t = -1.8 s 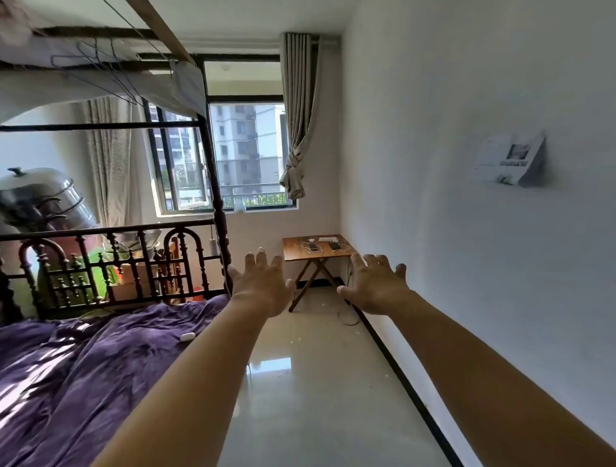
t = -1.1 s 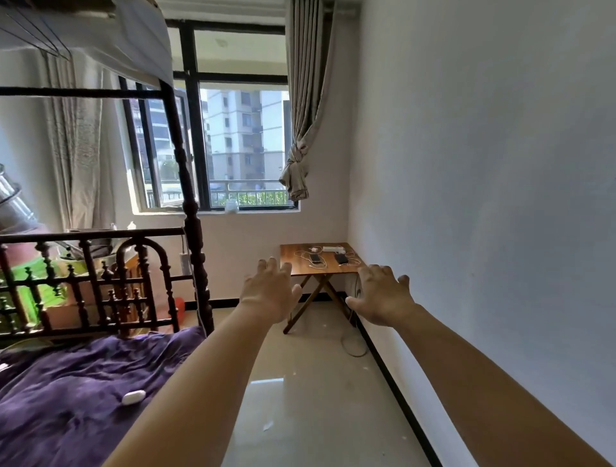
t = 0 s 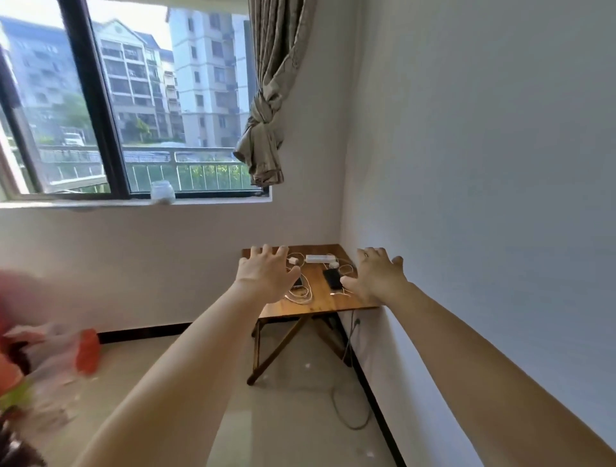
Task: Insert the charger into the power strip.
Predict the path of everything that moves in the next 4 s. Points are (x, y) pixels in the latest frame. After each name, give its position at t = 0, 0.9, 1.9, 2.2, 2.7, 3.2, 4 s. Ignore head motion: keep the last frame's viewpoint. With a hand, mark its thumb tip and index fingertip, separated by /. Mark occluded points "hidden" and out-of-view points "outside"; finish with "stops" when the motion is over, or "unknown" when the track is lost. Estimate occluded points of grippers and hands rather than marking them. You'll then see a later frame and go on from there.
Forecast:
white charger adapter: (333, 265) (333, 265) (333, 265) (333, 263) (334, 260) (326, 251) (324, 252)
left hand: (298, 264)/(284, 245) (313, 227)/(311, 222) (319, 260)/(318, 256) (319, 267)/(316, 254) stops
right hand: (343, 273)/(354, 248) (333, 234)/(340, 228) (332, 261)/(337, 261) (329, 261)/(338, 262) (331, 258)/(335, 260) (326, 249)/(329, 252) (322, 253)/(327, 252)

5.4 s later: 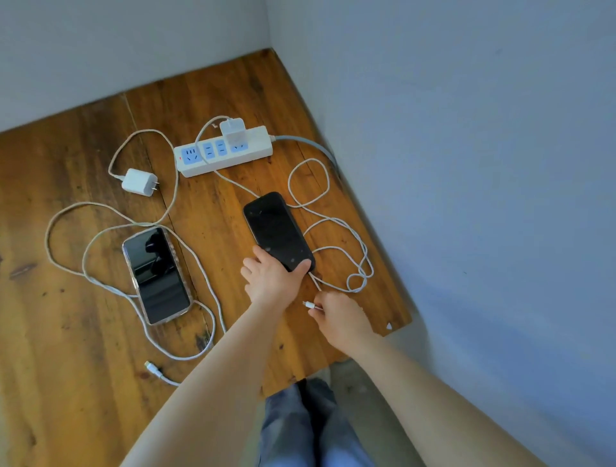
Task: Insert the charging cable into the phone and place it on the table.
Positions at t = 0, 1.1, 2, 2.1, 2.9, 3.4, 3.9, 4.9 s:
black phone: (278, 232) (238, 276) (222, 271) (221, 270) (210, 258) (217, 236) (236, 217) (233, 216)
white charging cable: (314, 307) (338, 285) (285, 289) (285, 283) (283, 277) (280, 283) (289, 278) (284, 280)
left hand: (305, 260)/(253, 246) (246, 298)/(238, 292) (231, 307)/(233, 293) (232, 306)/(234, 292) (230, 295)/(225, 289) (222, 275)/(223, 266) (226, 258)/(230, 245) (217, 255)/(223, 242)
right hand: (308, 307)/(313, 310) (345, 287)/(332, 315) (281, 293)/(287, 340) (281, 290)/(293, 329) (272, 280)/(290, 320) (266, 295)/(279, 320) (283, 293)/(271, 296) (276, 296)/(263, 303)

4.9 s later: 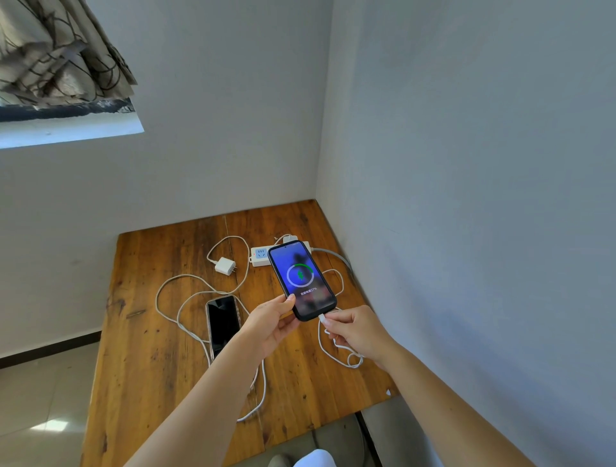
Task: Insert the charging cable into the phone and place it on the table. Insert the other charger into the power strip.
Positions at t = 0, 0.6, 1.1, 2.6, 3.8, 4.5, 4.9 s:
black phone: (302, 280) (303, 279) (305, 279) (317, 324) stops
white charger adapter: (225, 267) (225, 267) (225, 267) (225, 267) (230, 249) (261, 241) (259, 243)
white charging cable: (323, 319) (323, 319) (326, 318) (341, 351) stops
left hand: (296, 296)/(295, 293) (297, 295)/(295, 294) (298, 296)/(298, 294) (273, 324)/(271, 321) (243, 297)/(235, 280) (257, 272)/(249, 248) (259, 272)/(250, 248)
right hand: (323, 319)/(316, 321) (323, 319)/(317, 319) (326, 319)/(320, 318) (314, 335)/(314, 338) (222, 252)/(229, 247) (255, 233)/(265, 236) (249, 239)/(266, 237)

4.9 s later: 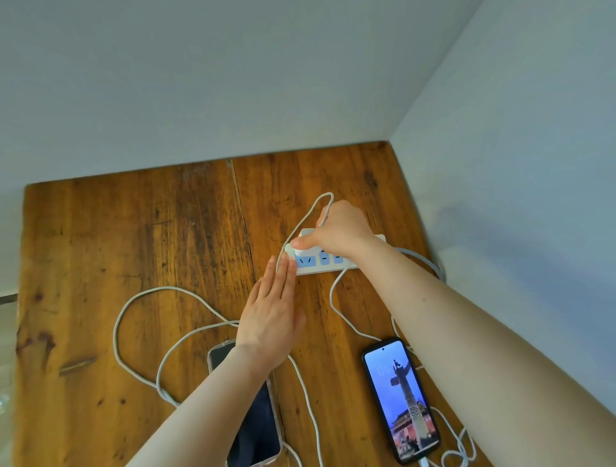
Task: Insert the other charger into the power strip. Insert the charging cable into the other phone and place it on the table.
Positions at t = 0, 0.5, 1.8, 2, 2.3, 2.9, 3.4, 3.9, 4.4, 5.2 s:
phone in clear case: (251, 409) (251, 409) (251, 409) (251, 409) (251, 409) (251, 409) (250, 411) outside outside outside
white charger adapter: (306, 242) (305, 244) (311, 257) stops
white charging cable: (298, 457) (298, 457) (298, 457) (298, 457) outside (311, 462) outside outside outside outside
left hand: (304, 300)/(290, 255) (301, 301)/(289, 256) (247, 441)/(225, 395) outside outside outside/(226, 434) (268, 429)/(240, 427) outside outside outside
right hand: (289, 237)/(317, 227) (285, 245)/(314, 231) (301, 412)/(303, 385) outside outside outside outside outside outside outside

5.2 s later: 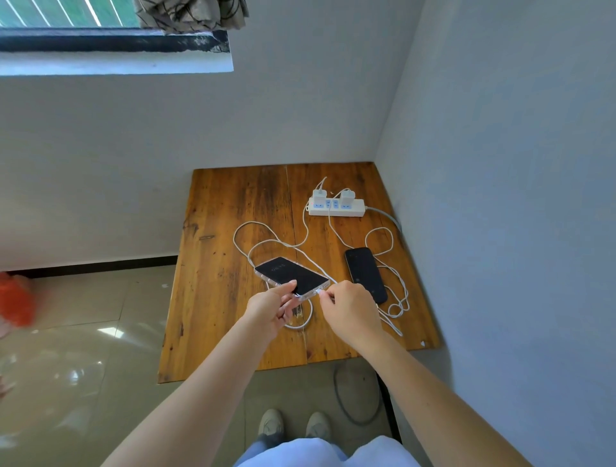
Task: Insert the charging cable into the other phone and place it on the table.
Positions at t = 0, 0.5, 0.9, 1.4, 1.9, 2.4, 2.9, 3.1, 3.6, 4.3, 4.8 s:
phone in clear case: (292, 276) (292, 265) (293, 264) (292, 263) (290, 262) (288, 261) stops
left hand: (299, 283)/(294, 289) (296, 276)/(290, 282) (289, 279)/(290, 280) stops
right hand: (320, 287)/(319, 297) (316, 286)/(316, 303) (315, 294)/(316, 311) (313, 295)/(316, 316) stops

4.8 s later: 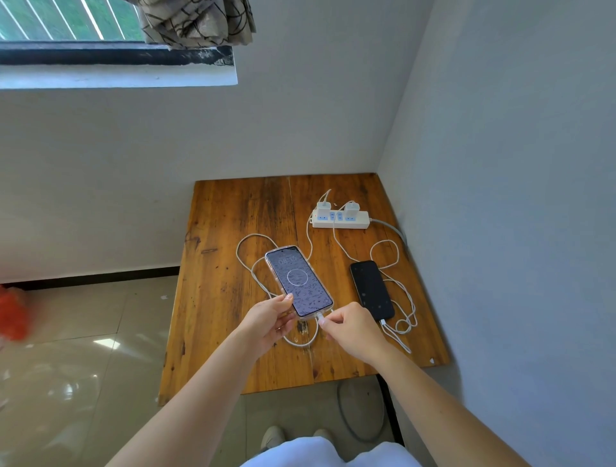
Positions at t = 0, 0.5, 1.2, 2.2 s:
phone in clear case: (298, 281) (294, 258) (292, 250) (281, 263)
white charging cable: (321, 319) (316, 308) (310, 309) (290, 292)
left hand: (294, 298)/(296, 298) (291, 290)/(292, 290) (287, 287)/(290, 288) (256, 338)/(247, 322)
right hand: (318, 316)/(323, 337) (316, 309)/(316, 322) (316, 317)/(315, 315) (322, 258)/(318, 261)

